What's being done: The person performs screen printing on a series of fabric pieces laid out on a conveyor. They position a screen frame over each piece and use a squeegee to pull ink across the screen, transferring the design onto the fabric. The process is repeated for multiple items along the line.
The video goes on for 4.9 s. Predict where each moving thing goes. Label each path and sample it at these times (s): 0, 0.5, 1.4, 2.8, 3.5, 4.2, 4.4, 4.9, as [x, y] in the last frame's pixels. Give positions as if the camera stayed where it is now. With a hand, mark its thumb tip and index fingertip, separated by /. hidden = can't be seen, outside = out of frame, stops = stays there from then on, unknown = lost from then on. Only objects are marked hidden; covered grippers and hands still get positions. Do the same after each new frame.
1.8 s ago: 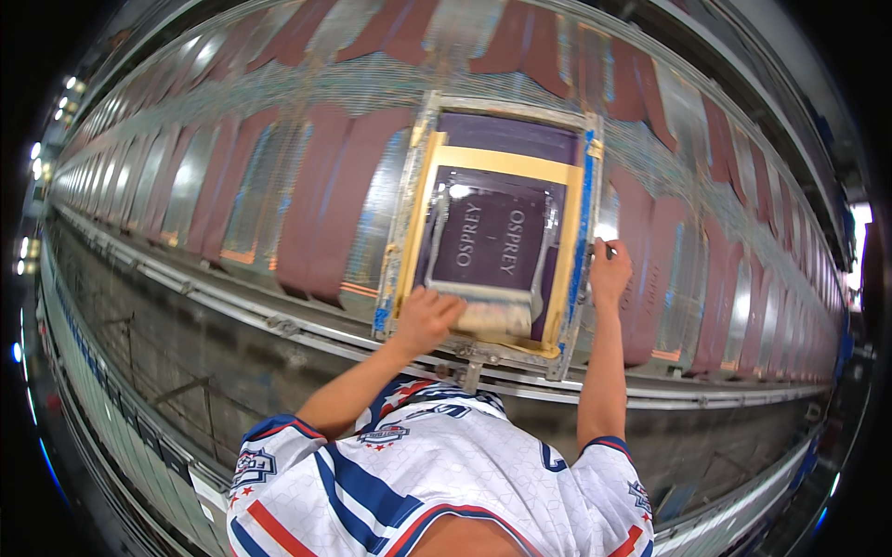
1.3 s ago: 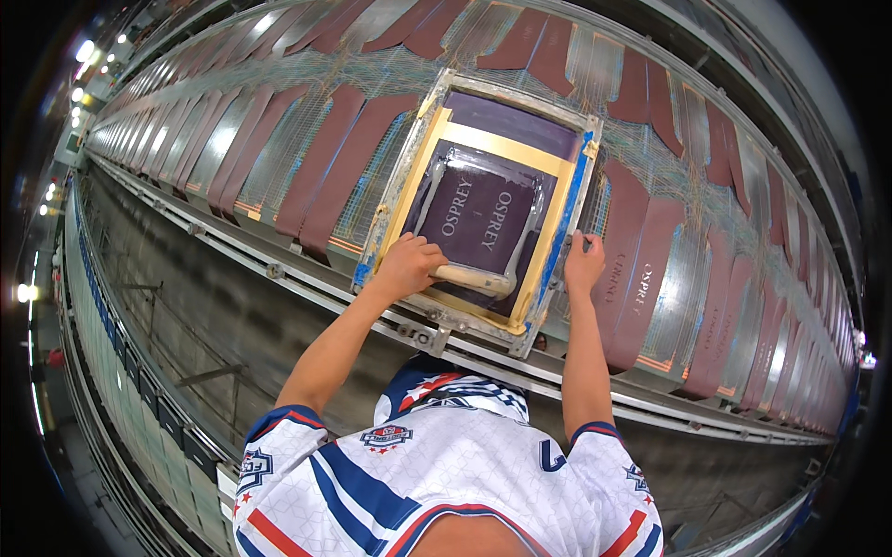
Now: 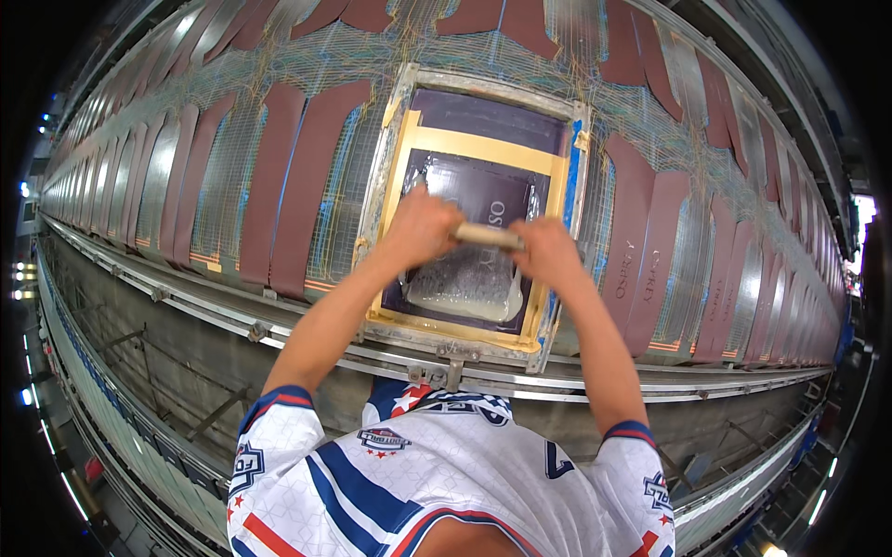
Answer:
wooden-handled squeegee: [481, 235] [492, 166] [447, 332] [451, 308] [463, 277] [404, 190] [414, 213] [464, 242]
left hand: [455, 246]/[453, 231] [470, 182]/[463, 164] [415, 334]/[429, 322] [423, 306]/[432, 301] [453, 256]/[456, 255] [404, 220]/[385, 216] [413, 246]/[390, 242] [450, 268]/[435, 258]
right hand: [510, 258]/[513, 239] [515, 189]/[520, 171] [579, 227]/[584, 229] [581, 236]/[587, 236] [573, 227]/[579, 224] [562, 230]/[568, 226] [565, 228]/[572, 224] [570, 225]/[576, 223]

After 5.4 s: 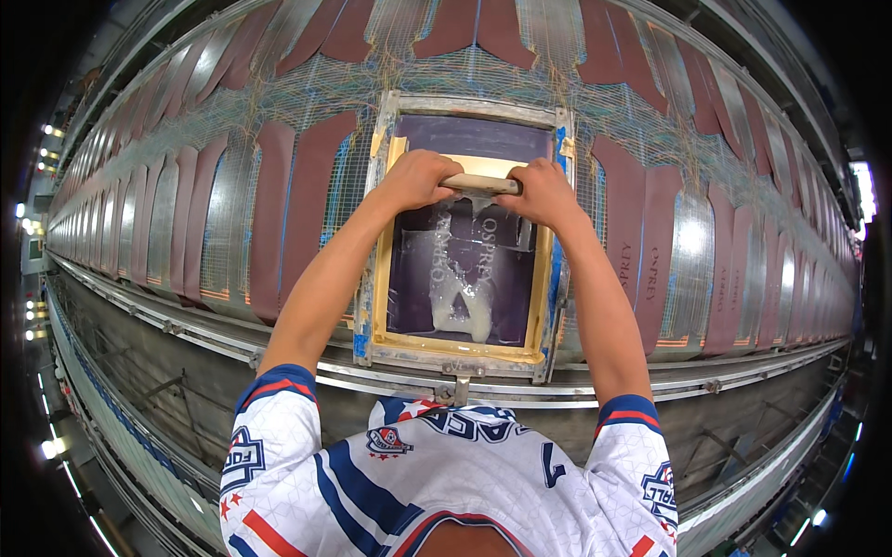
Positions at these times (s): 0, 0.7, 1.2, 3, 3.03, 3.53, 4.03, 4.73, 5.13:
metal screen printing frame with purple OSPREY stencil: [467, 234] [467, 234] [467, 234] [467, 234] [467, 234] [467, 234] [467, 234] [467, 234] [344, 212]
wooden-handled squeegee: [474, 184] [480, 196] [463, 321] [296, 204] [295, 203] [297, 235] [303, 171] [291, 293] [299, 294]
left hand: [454, 193]/[456, 180] [458, 207]/[458, 193] [438, 333]/[448, 313] [276, 218]/[275, 204] [274, 215]/[273, 203] [283, 242]/[280, 232] [288, 191]/[286, 178] [277, 295]/[276, 280] [281, 299]/[281, 286]
right hand: [503, 202]/[514, 184] [511, 214]/[516, 199] [500, 326]/[503, 306] [335, 199]/[358, 183] [321, 198]/[343, 180] [326, 242]/[329, 230] [328, 185]/[336, 172] [308, 305]/[315, 282] [433, 210]/[448, 213]

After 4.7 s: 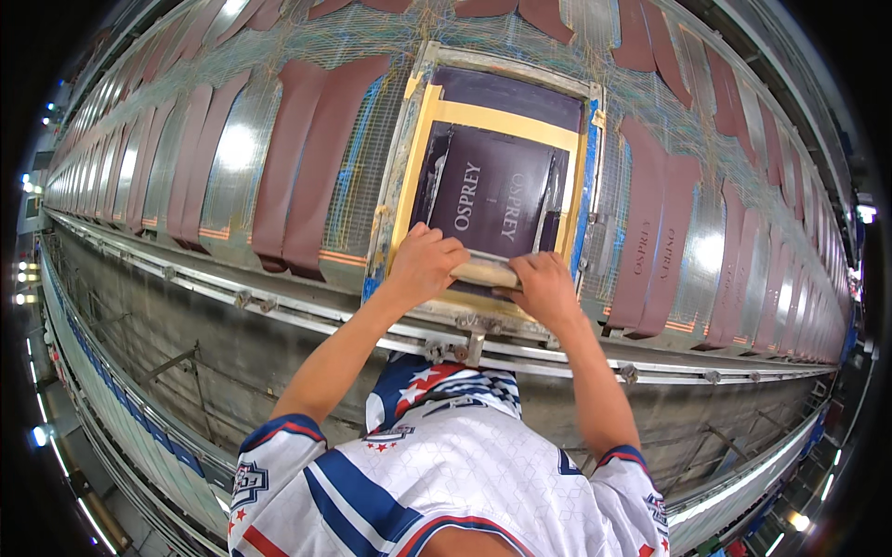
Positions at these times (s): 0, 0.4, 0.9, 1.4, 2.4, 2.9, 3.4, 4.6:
metal screen printing frame with purple OSPREY stencil: [491, 191] [491, 188] [376, 166] [329, 168] [315, 165] [315, 165] [315, 165] [327, 164]
wooden-handled squeegee: [481, 272] [489, 272] [351, 235] [298, 273] [304, 212] [327, 113] [311, 202] [311, 167]
left hand: [454, 272]/[462, 256] [454, 276]/[461, 262] [319, 243]/[327, 228] [273, 281]/[281, 260] [290, 209]/[286, 202] [311, 130]/[308, 116] [295, 204]/[291, 193] [282, 178]/[288, 169]
right hand: [506, 285]/[514, 262] [606, 212]/[609, 215] [489, 170]/[494, 176] [430, 163]/[439, 170] [336, 218]/[340, 204] [348, 129]/[362, 117] [337, 208]/[347, 196] [428, 159]/[439, 172]

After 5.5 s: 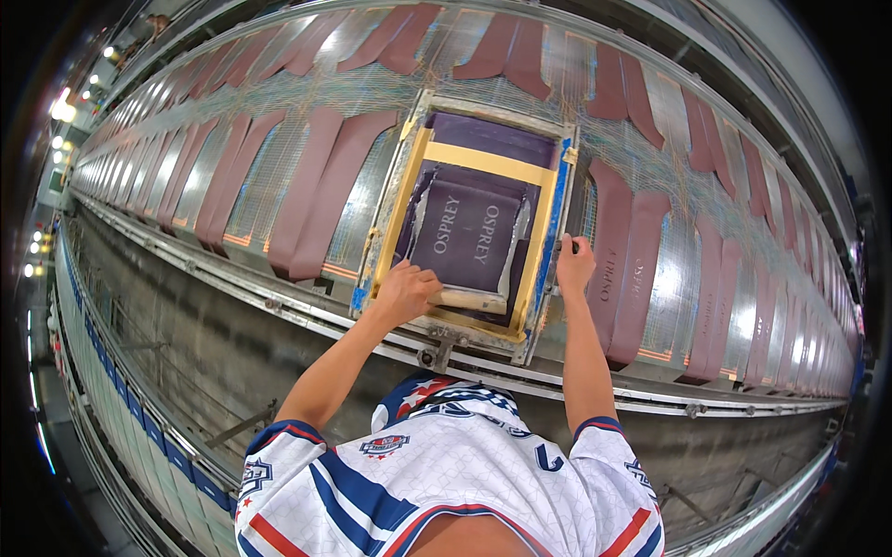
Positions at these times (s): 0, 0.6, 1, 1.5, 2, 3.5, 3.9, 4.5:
wooden-handled squeegee: [460, 298] [485, 175] [455, 293] [487, 174] [454, 284] [448, 294] [454, 292] [485, 167]
left hand: [431, 302]/[435, 288] [465, 186]/[463, 171] [433, 293]/[437, 279] [471, 183]/[467, 168] [430, 290]/[435, 278] [417, 294]/[424, 284] [428, 295]/[428, 281] [464, 177]/[461, 161]
right hand: [565, 235]/[568, 245] [501, 195]/[515, 186] [484, 306]/[486, 289] [508, 194]/[515, 182] [474, 294]/[486, 279] [560, 237]/[561, 243] [563, 238]/[564, 245] [499, 187]/[514, 174]

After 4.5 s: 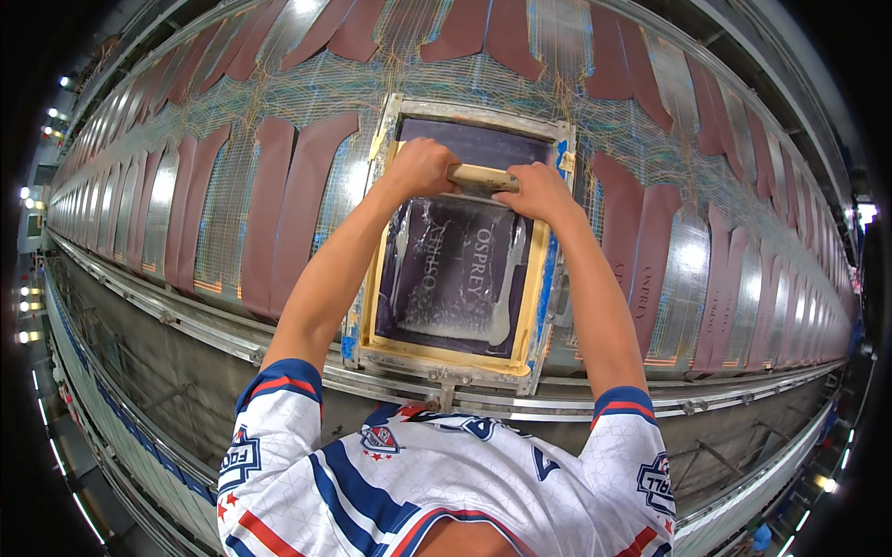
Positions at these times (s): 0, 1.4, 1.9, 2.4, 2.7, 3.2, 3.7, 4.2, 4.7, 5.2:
metal screen printing frame with purple OSPREY stencil: [461, 242] [461, 242] [466, 235] [351, 215] [309, 217] [306, 221] [281, 219] [281, 219] [281, 219] [288, 224]
wooden-handled squeegee: [477, 177] [468, 268] [464, 326] [334, 293] [283, 310] [296, 236] [305, 179] [295, 229] [305, 179] [294, 289]
left hand: [454, 192]/[448, 174] [445, 274]/[439, 263] [431, 322]/[436, 314] [314, 299]/[315, 286] [265, 313]/[265, 303] [272, 239]/[275, 231] [290, 194]/[288, 181] [281, 240]/[276, 229] [293, 196]/[288, 184] [276, 294]/[275, 280]
right hand: [496, 201]/[511, 180] [496, 286]/[501, 269] [579, 245]/[585, 249] [453, 215]/[463, 221] [399, 208]/[409, 213] [384, 209]/[401, 208] [321, 197]/[331, 183] [312, 243]/[319, 232] [324, 197]/[331, 186] [368, 214]/[388, 208]

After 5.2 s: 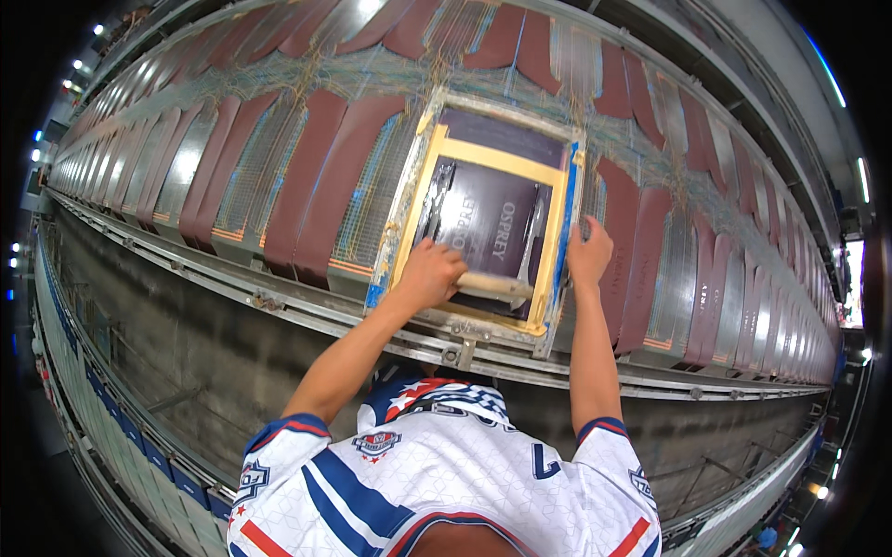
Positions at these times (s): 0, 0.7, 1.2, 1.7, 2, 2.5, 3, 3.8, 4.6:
wooden-handled squeegee: [484, 285] [494, 176] [469, 299] [435, 216] [418, 192] [494, 172] [469, 294] [486, 227] [470, 306]
left hand: [453, 290]/[460, 275] [473, 183]/[472, 172] [438, 302]/[449, 289] [429, 247]/[412, 239] [422, 222]/[402, 222] [471, 181]/[471, 168] [445, 292]/[452, 276] [463, 236]/[464, 220] [442, 310]/[444, 298]
right hand: [567, 226]/[577, 225] [575, 230]/[576, 241] [583, 226]/[583, 236] [577, 223]/[578, 229] [574, 230]/[577, 236] [516, 187]/[527, 179] [502, 305]/[503, 286] [513, 248]/[517, 234] [573, 226]/[577, 230]

